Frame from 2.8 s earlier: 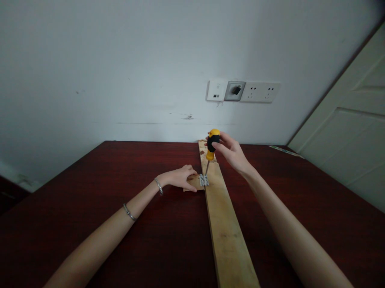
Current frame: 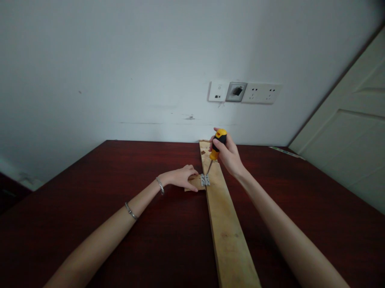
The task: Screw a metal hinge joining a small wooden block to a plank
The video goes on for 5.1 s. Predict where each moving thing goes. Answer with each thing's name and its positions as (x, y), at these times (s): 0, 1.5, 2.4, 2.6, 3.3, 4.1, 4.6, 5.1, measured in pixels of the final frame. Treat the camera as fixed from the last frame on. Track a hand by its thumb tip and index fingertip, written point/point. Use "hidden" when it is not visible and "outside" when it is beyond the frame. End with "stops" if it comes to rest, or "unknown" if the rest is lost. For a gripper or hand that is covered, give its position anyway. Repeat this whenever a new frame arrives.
right hand: (214, 142)/(214, 132) (209, 146)/(214, 131) (209, 150)/(212, 135) (206, 151)/(215, 133) (211, 147)/(213, 126) (208, 147)/(212, 133) (215, 145)/(213, 134) (210, 146)/(218, 134)

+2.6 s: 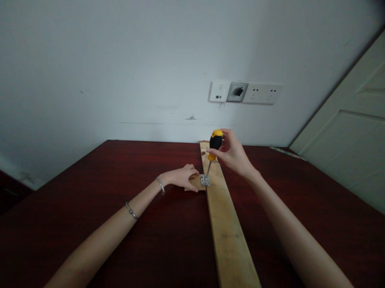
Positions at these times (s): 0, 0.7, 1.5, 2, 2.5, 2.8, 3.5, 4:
right hand: (207, 151)/(216, 134) (211, 148)/(214, 126) (209, 147)/(213, 134) (216, 146)/(214, 134) (211, 146)/(219, 135) (213, 143)/(217, 133) (214, 142)/(219, 128) (211, 145)/(216, 131)

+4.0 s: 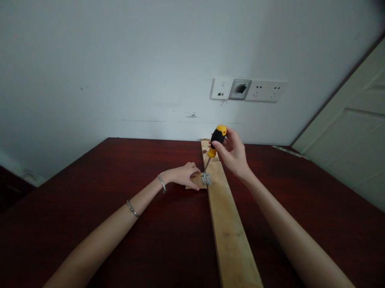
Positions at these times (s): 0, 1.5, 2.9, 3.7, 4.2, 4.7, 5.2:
right hand: (213, 143)/(219, 129) (212, 145)/(214, 127) (212, 144)/(214, 129) (214, 142)/(214, 127) (209, 140)/(213, 128) (215, 141)/(215, 123) (205, 143)/(207, 128)

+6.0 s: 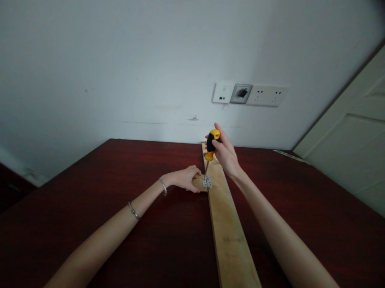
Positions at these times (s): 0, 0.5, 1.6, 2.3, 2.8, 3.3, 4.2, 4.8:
right hand: (213, 141)/(213, 124) (206, 142)/(210, 131) (207, 142)/(207, 132) (209, 145)/(208, 129) (206, 142)/(209, 134) (207, 147)/(212, 137) (209, 145)/(209, 131) (209, 144)/(214, 133)

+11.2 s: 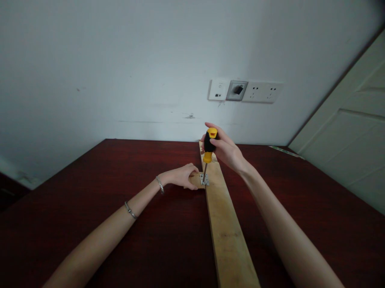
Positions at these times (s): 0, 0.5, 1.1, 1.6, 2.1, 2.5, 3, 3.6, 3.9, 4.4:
right hand: (209, 140)/(205, 125) (202, 145)/(203, 136) (209, 145)/(205, 130) (202, 149)/(203, 138) (206, 144)/(204, 132) (200, 149)/(206, 139) (205, 145)/(202, 130) (199, 149)/(206, 144) (200, 145)/(206, 140) (204, 142)/(204, 139)

